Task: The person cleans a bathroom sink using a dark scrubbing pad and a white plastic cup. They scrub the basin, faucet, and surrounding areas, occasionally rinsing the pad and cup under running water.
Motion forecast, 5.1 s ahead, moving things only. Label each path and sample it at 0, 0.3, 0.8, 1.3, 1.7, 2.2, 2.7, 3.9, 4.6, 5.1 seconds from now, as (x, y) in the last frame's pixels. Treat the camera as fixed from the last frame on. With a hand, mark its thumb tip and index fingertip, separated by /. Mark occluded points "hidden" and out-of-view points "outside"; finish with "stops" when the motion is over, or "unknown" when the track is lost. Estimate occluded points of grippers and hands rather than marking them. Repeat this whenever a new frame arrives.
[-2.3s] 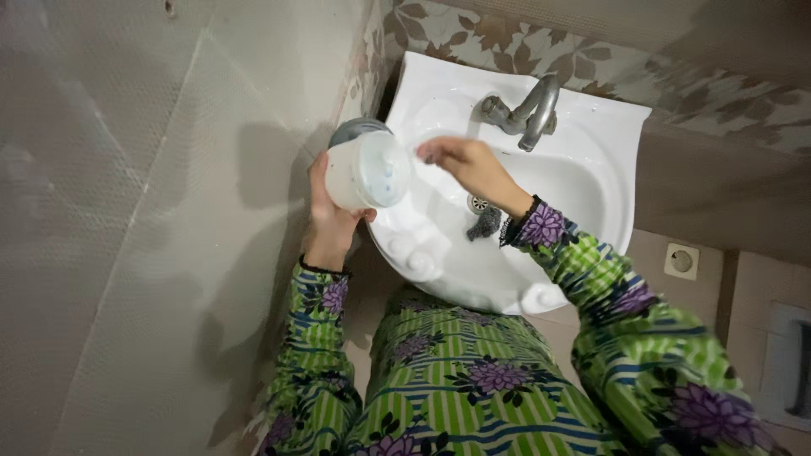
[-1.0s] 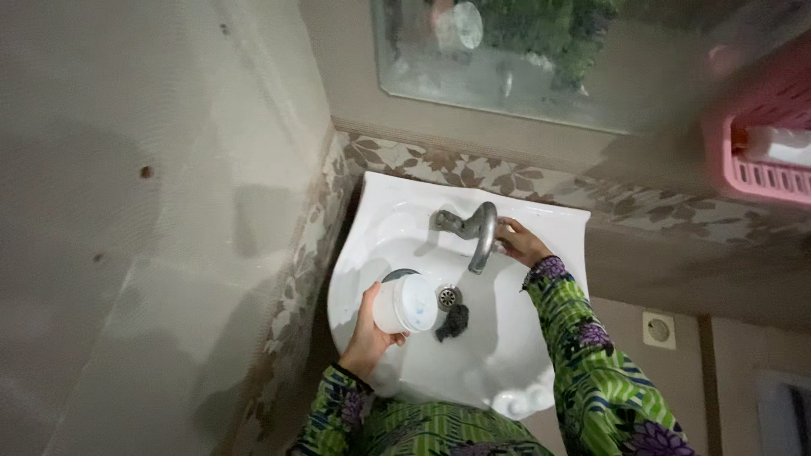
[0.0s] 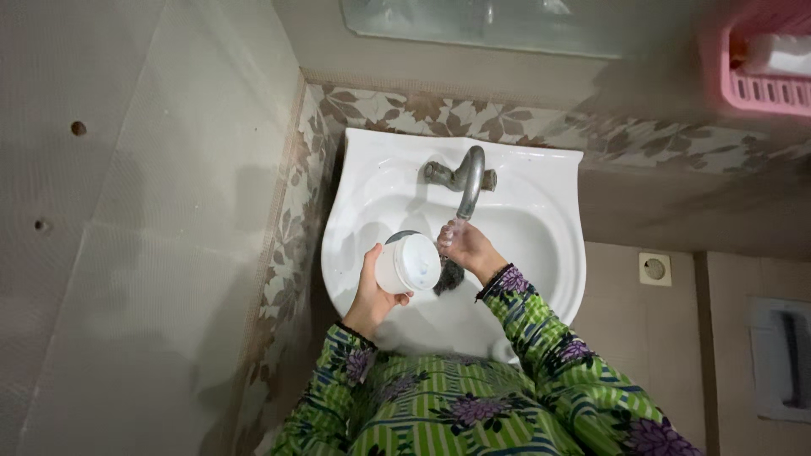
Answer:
white plastic jar: (408, 265) (409, 278) (411, 276) (416, 278) (430, 282) (456, 277) outside outside stops
grey round jar lid: (402, 237) (412, 250) (445, 269) (440, 265) (454, 273) (474, 256) outside hidden hidden outside
left hand: (376, 246)/(408, 254) (379, 256)/(414, 267) (392, 265)/(430, 271) (391, 259)/(418, 275) (408, 261)/(437, 273) (425, 260)/(468, 273) (437, 284)/(450, 274) (427, 274)/(441, 272) (416, 238)/(426, 237) (427, 236)/(438, 236)
right hand: (455, 220)/(457, 226) (446, 240)/(436, 243) (463, 261)/(434, 241) (432, 285)/(430, 234) (444, 294)/(445, 241) (471, 293)/(496, 250) (791, 200)/outside (580, 215)/(582, 201) (445, 211)/(450, 219) (447, 220)/(439, 219)

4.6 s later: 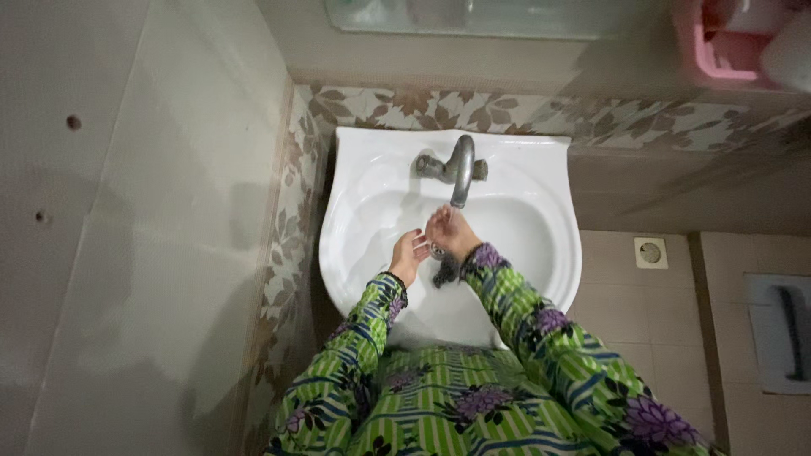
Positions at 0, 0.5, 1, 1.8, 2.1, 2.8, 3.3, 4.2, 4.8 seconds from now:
dark scrubbing pad: (446, 271) (446, 271) (446, 271) (446, 271) (446, 271) (448, 285) (492, 242) (505, 148) (474, 142)
left hand: (413, 229)/(423, 228) (424, 227)/(434, 226) (434, 229)/(443, 231) (443, 208)/(447, 215) (440, 226)/(447, 217) (402, 263)/(414, 260) (411, 275)/(423, 273) (419, 223)/(429, 226) (422, 169)/(418, 144)
right hand: (440, 200)/(445, 207) (442, 209)/(435, 209) (473, 172)/(474, 161) (468, 167)/(458, 179) (431, 222)/(420, 227) (456, 299)/(446, 271) (504, 230)/(489, 228) (501, 160)/(506, 143) (479, 160)/(480, 147)

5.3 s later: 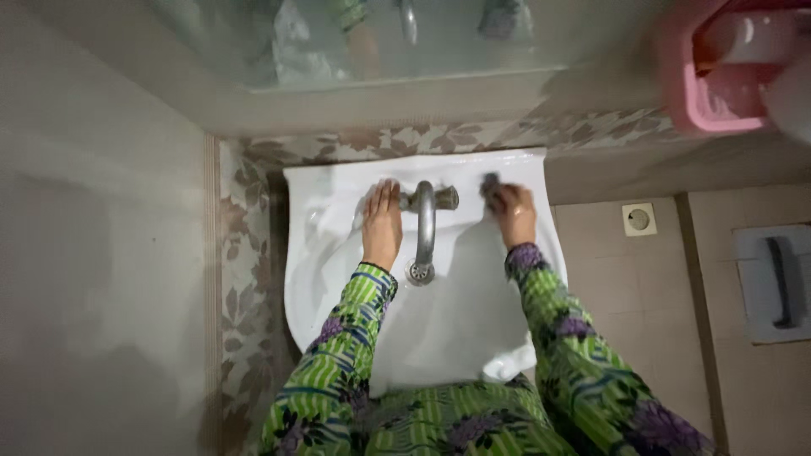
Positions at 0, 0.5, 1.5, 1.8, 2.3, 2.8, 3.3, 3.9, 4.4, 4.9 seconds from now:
dark scrubbing pad: (490, 190) (449, 213) (380, 260) (339, 241) (243, 234) (217, 198) (203, 226) (215, 261) (224, 289) (257, 320)
left hand: (395, 211)/(393, 182) (392, 227)/(396, 190) (344, 274)/(332, 248) (314, 274)/(308, 247) (300, 273)/(296, 249) (294, 271)/(290, 247) (298, 269)/(287, 243) (289, 262)/(287, 250) (287, 265)/(276, 250) (280, 277)/(273, 259)
right hand: (497, 201)/(497, 190) (456, 213)/(455, 205) (390, 236)/(395, 224) (358, 221)/(359, 210) (307, 215)/(298, 202) (290, 191)/(282, 178) (287, 219)/(276, 212) (282, 232)/(270, 225) (303, 261)/(291, 259) (319, 288)/(311, 280)

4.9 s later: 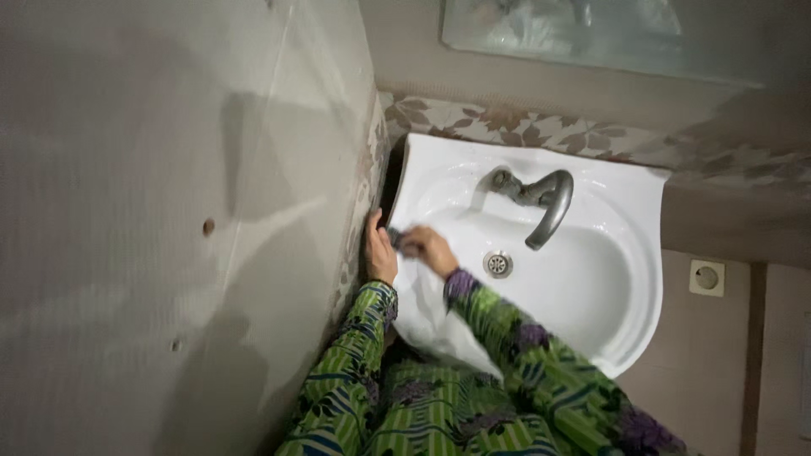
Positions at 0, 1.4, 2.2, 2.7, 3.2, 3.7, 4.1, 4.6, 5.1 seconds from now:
dark scrubbing pad: (397, 238) (425, 314) (432, 309) (511, 321) (543, 340) (552, 358) (525, 335) (550, 331) (528, 337)
left hand: (382, 228)/(378, 211) (385, 275)/(380, 256) (413, 298)/(405, 278) (450, 330)/(437, 287) (448, 342)/(444, 299) (448, 348)/(443, 304) (473, 373)/(485, 329) (466, 358)/(491, 330) (472, 361)/(492, 331)
right hand: (408, 250)/(404, 241) (438, 325)/(435, 319) (444, 325)/(440, 315) (510, 326)/(508, 321) (544, 347)/(544, 336) (554, 358)/(548, 354) (525, 342)/(519, 343) (559, 340)/(555, 336) (528, 346)/(521, 339)

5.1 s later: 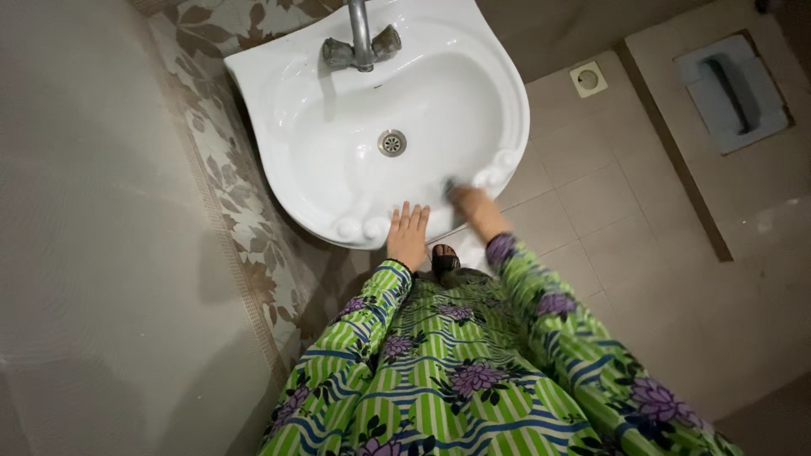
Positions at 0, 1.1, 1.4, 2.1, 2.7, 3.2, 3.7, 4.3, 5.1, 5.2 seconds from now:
dark scrubbing pad: (452, 193) (528, 91) (524, 150) (477, 156) (491, 65) outside outside (403, 6) (387, 58) (386, 54)
left hand: (423, 244)/(423, 208) (493, 195)/(469, 167) (494, 193)/(468, 165) (488, 212)/(469, 177) (498, 186)/(484, 156) (440, 77)/(418, 51) (437, 74)/(415, 35) (440, 76)/(413, 35) (368, 92)/(345, 68) (355, 83)/(332, 56)
right hand: (456, 200)/(448, 198) (533, 84)/(529, 80) (527, 154)/(529, 145) (475, 154)/(473, 148) (498, 82)/(494, 64) (436, 10)/outside (411, 19)/outside (421, 16)/outside (391, 70)/(387, 54) (385, 70)/(382, 53)

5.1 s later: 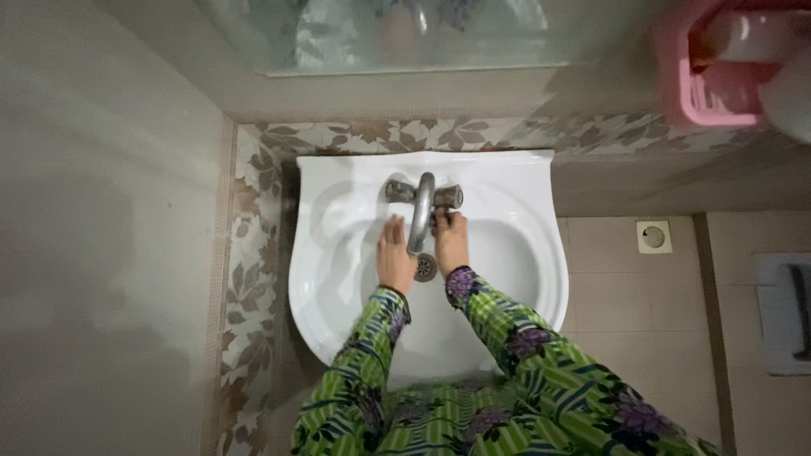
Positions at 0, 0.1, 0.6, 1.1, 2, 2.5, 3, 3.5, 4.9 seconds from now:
dark scrubbing pad: (440, 217) (441, 212) (397, 215) (334, 201) (358, 165) (420, 176) (448, 152) (477, 197) (415, 215)
left hand: (410, 246)/(397, 218) (401, 236)/(388, 208) (346, 247)/(337, 214) (322, 264)/(326, 237) (323, 256)/(325, 232) (322, 246)/(325, 223) (369, 192)/(376, 158) (369, 231)/(370, 190) (367, 256)/(371, 224)
right hand: (440, 229)/(441, 213) (434, 227)/(437, 210) (404, 227)/(404, 206) (348, 212)/(340, 193) (381, 162)/(367, 166) (440, 181)/(423, 171) (460, 161)/(447, 151) (478, 200)/(470, 191) (421, 215)/(425, 212)

